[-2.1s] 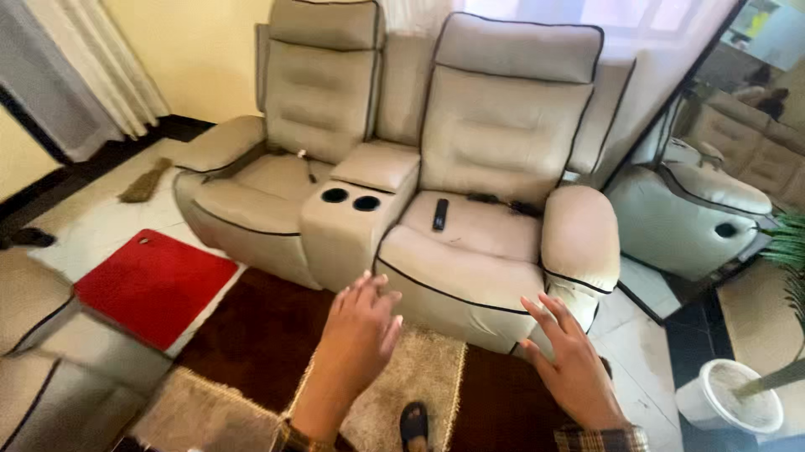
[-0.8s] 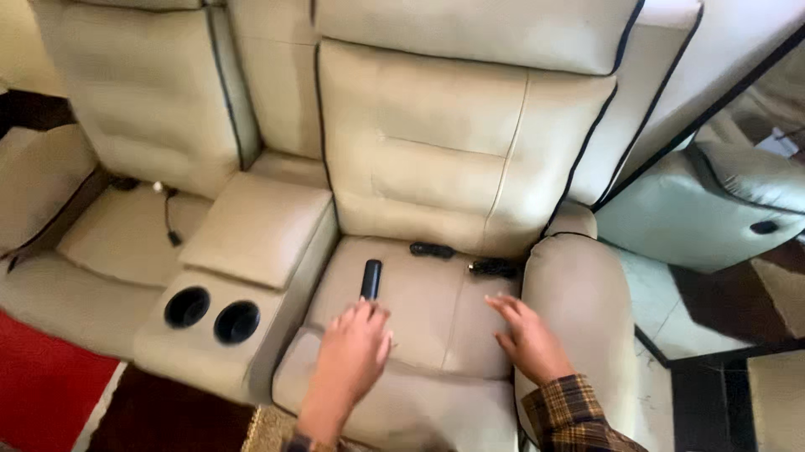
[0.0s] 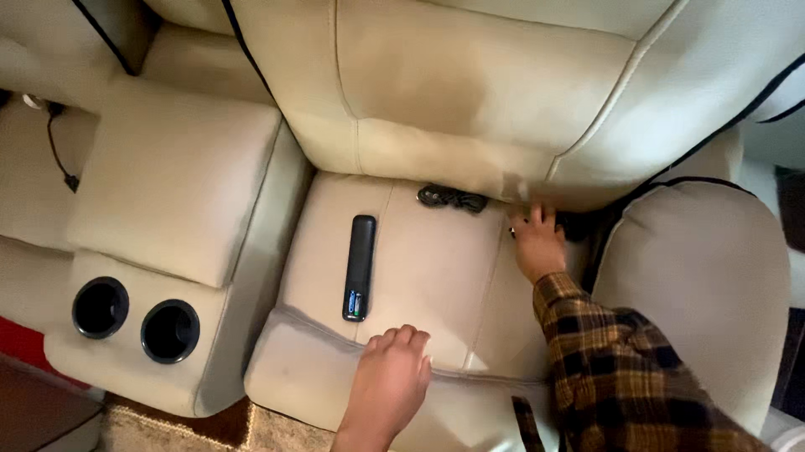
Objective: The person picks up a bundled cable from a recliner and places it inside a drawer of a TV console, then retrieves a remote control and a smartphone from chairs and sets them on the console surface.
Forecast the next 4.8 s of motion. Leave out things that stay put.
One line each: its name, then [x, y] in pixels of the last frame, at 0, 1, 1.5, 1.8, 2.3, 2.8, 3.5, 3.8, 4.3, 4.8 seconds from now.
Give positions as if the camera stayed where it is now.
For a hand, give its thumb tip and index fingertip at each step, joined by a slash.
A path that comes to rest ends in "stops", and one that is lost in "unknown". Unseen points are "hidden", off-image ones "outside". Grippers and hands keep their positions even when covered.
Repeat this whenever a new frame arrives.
bundled black cable: [563, 226] outside hidden hidden hidden hidden hidden hidden hidden hidden
left hand: [425, 362]/[423, 342] [633, 312]/[670, 315] unknown
right hand: [530, 241]/[521, 224] outside unknown

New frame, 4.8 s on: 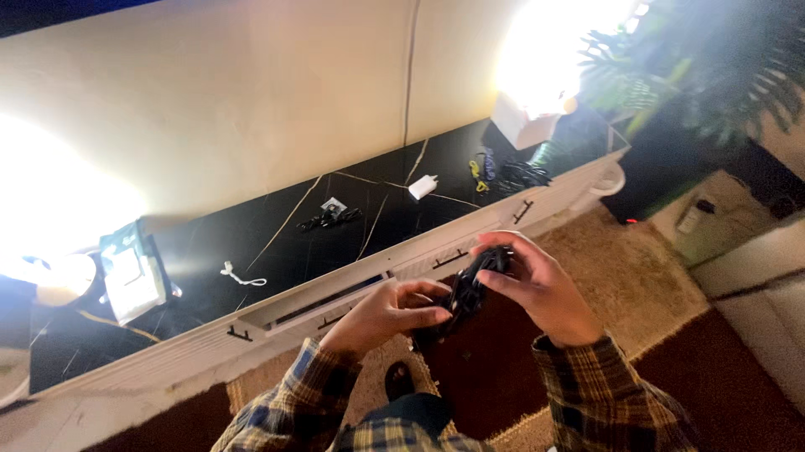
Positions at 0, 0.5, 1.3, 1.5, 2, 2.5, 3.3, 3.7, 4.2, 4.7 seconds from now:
bundled black cable: [467, 293] [436, 220] [447, 210] [438, 229] [412, 289] [413, 315] [419, 300] [428, 274] [444, 292] [442, 268]
white drawer with black handle: [448, 257] [448, 257] [448, 257] [448, 257] [448, 257] [418, 252] [433, 276] [444, 286] stops
left hand: [440, 308]/[447, 286] [447, 266]/[438, 273] [447, 244]/[445, 251] [441, 270]/[440, 275] [435, 309]/[436, 312] [440, 324]/[443, 329] [452, 326]/[452, 333] [461, 328]/[465, 332] [455, 324]/[457, 327] [439, 368]/[434, 373]
right hand: [485, 272]/[485, 236] [478, 201]/[470, 182] [469, 241]/[456, 230] [463, 258]/[452, 248] [443, 281]/[435, 271] [435, 268]/[420, 250] [466, 327]/[450, 316] [472, 333]/[459, 308] [466, 335]/[475, 335] [476, 326]/[474, 318]

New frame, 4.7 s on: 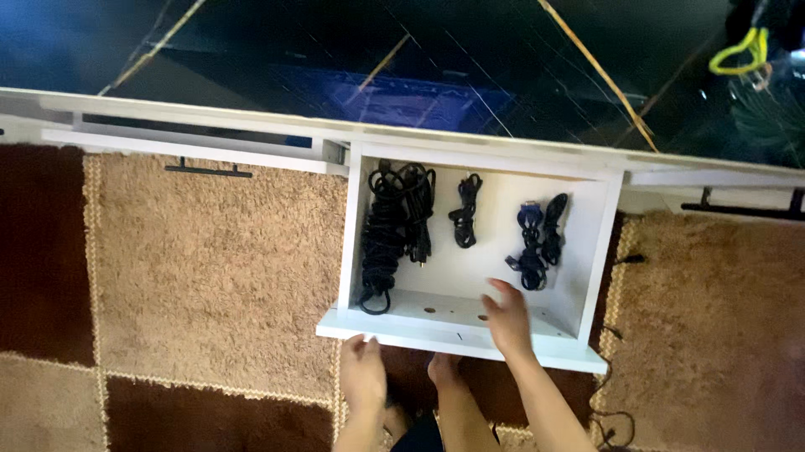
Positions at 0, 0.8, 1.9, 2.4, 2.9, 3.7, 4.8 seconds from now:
white drawer with black handle: [470, 260] [488, 232] [477, 160] [470, 171] stops
left hand: [372, 336]/[363, 331] [354, 318]/[383, 323] [380, 226]/[415, 221] [386, 235]/[419, 228] [386, 249]/[425, 238] unknown
right hand: [485, 298]/[493, 281] [563, 328]/[528, 317] [618, 180]/[556, 132] [601, 197]/[552, 165] [556, 212]/[505, 183] unknown

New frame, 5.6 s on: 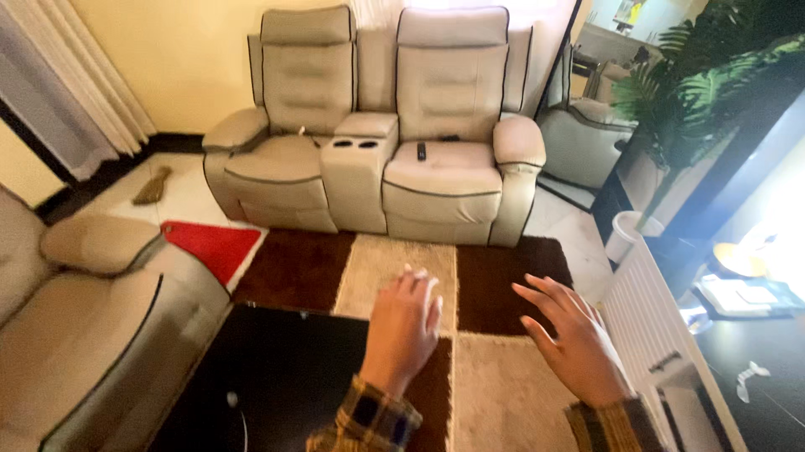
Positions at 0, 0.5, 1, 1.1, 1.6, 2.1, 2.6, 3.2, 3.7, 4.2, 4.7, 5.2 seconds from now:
long black remote control: [421, 151] [421, 151] [421, 151] [421, 151] [421, 151] [421, 151] [421, 151] [438, 200] [443, 197] [461, 139] [450, 171] [452, 231]
left hand: [438, 301]/[431, 280] [427, 218]/[422, 205] [425, 152]/[416, 145] [420, 144]/[412, 137] [399, 123]/[393, 120] [412, 121]/[409, 116] [399, 171]/[400, 168] [397, 201]/[397, 199] [411, 193]/[413, 190] [451, 204]/[471, 187] [424, 256]/[458, 251] [426, 311]/[456, 316]
right hand: [522, 324]/[516, 290] [494, 211]/[490, 187] [483, 146]/[478, 128] [475, 141]/[469, 123] [454, 128]/[447, 112] [454, 138]/[452, 129] [430, 207]/[433, 204] [435, 229]/[456, 221] [457, 229]/[452, 231] [474, 207]/[492, 201] [467, 275]/[499, 285] [475, 353]/[496, 354]

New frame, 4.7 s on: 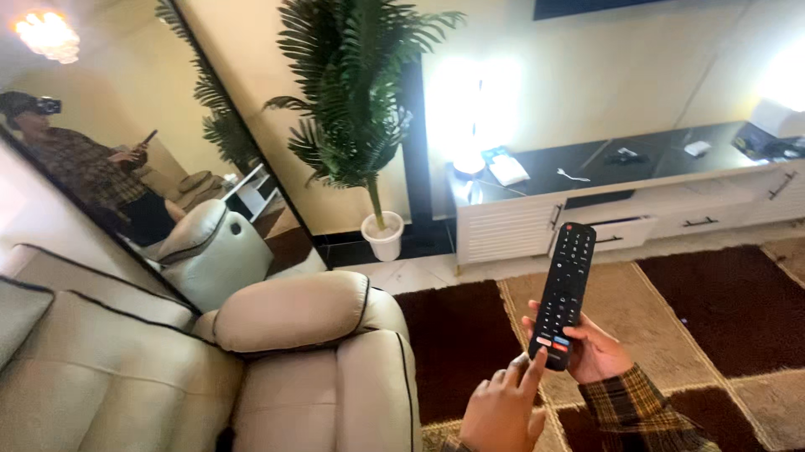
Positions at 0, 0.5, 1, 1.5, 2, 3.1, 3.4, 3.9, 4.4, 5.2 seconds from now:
long black remote control: [562, 296] [697, 275] outside outside outside outside outside outside [755, 163] [727, 173]
left hand: [545, 420]/[537, 351] [616, 402]/[628, 342] [679, 347]/[667, 340] [734, 269]/[707, 274] [784, 279]/[774, 274] outside outside outside [766, 182]/[748, 179] [727, 197]/[712, 197]
right hand: [567, 334]/[544, 301] [669, 309]/[634, 298] [775, 289]/[721, 282] outside/[788, 324] outside outside outside outside/[804, 187] [732, 223]/[720, 211] [718, 238]/[711, 215]

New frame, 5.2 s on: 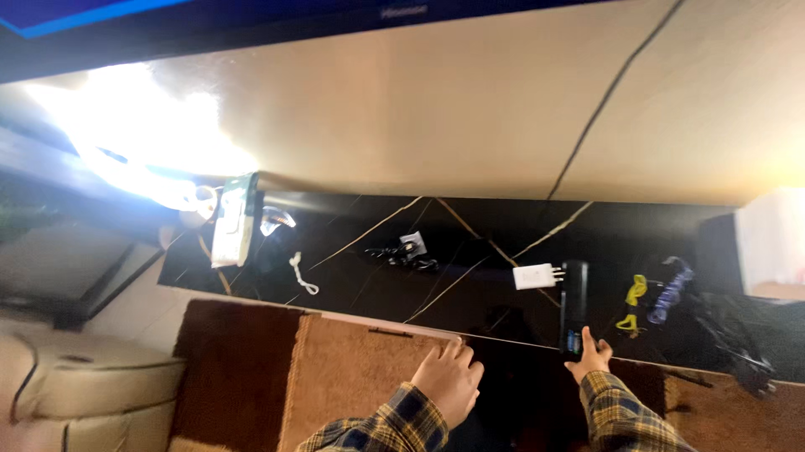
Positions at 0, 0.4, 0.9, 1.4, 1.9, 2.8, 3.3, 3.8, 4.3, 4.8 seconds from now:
long black remote control: [575, 309] [592, 301] hidden hidden hidden hidden hidden hidden hidden hidden
left hand: [476, 397]/[467, 376] [600, 389]/[602, 358] outside outside unknown
right hand: [564, 358]/[586, 315] [664, 400]/[699, 378] outside outside unknown

